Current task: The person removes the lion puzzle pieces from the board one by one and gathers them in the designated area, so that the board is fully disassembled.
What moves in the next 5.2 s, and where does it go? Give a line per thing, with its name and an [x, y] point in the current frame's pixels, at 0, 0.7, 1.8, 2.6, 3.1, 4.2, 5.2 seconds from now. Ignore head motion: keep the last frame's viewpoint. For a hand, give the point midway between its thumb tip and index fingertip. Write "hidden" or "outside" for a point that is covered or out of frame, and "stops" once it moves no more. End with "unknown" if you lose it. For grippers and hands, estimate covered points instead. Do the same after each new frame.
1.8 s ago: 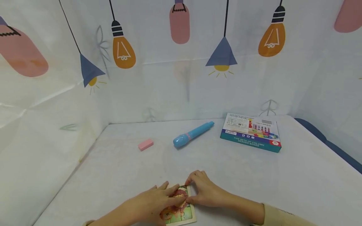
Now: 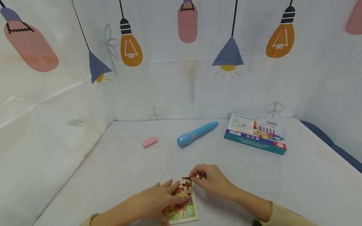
wooden lion puzzle board: [180, 204] [181, 202] hidden [181, 195] stops
dark green and brown puzzle piece: [187, 183] [202, 178] [229, 174] [233, 173] stops
right hand: [191, 182] [207, 176] [233, 171] [238, 169] [237, 170] [222, 173] [189, 181]

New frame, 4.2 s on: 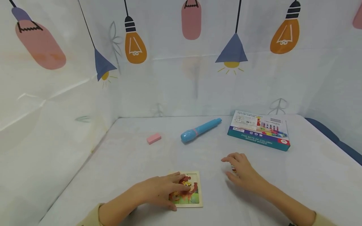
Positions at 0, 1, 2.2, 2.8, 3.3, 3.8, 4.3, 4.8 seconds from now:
right hand: [225, 169] [192, 176] [189, 188] [191, 186] [192, 188] [192, 185] stops

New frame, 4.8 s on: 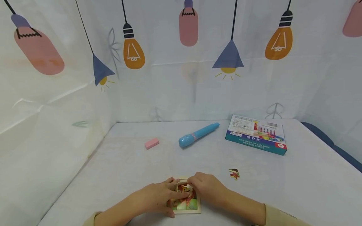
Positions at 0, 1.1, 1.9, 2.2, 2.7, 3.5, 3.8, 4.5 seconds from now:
left hand: [183, 210] [180, 202] [179, 206] [179, 206] [180, 206] [184, 215] [183, 218] [182, 220]

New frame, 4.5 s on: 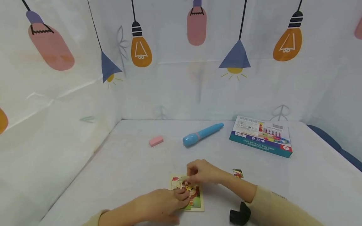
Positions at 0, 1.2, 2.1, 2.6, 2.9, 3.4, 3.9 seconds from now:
cream puzzle piece with red mane: [186, 182] [212, 169] [219, 170] stops
right hand: [189, 181] [215, 169] [223, 172] stops

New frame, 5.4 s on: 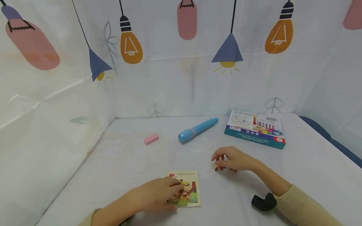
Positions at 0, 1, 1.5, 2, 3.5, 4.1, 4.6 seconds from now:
left hand: [181, 201] [179, 198] [180, 203] [180, 203] [171, 205] stops
right hand: [215, 165] [192, 173] [184, 181] [179, 180] [175, 185] [175, 184] [175, 182]

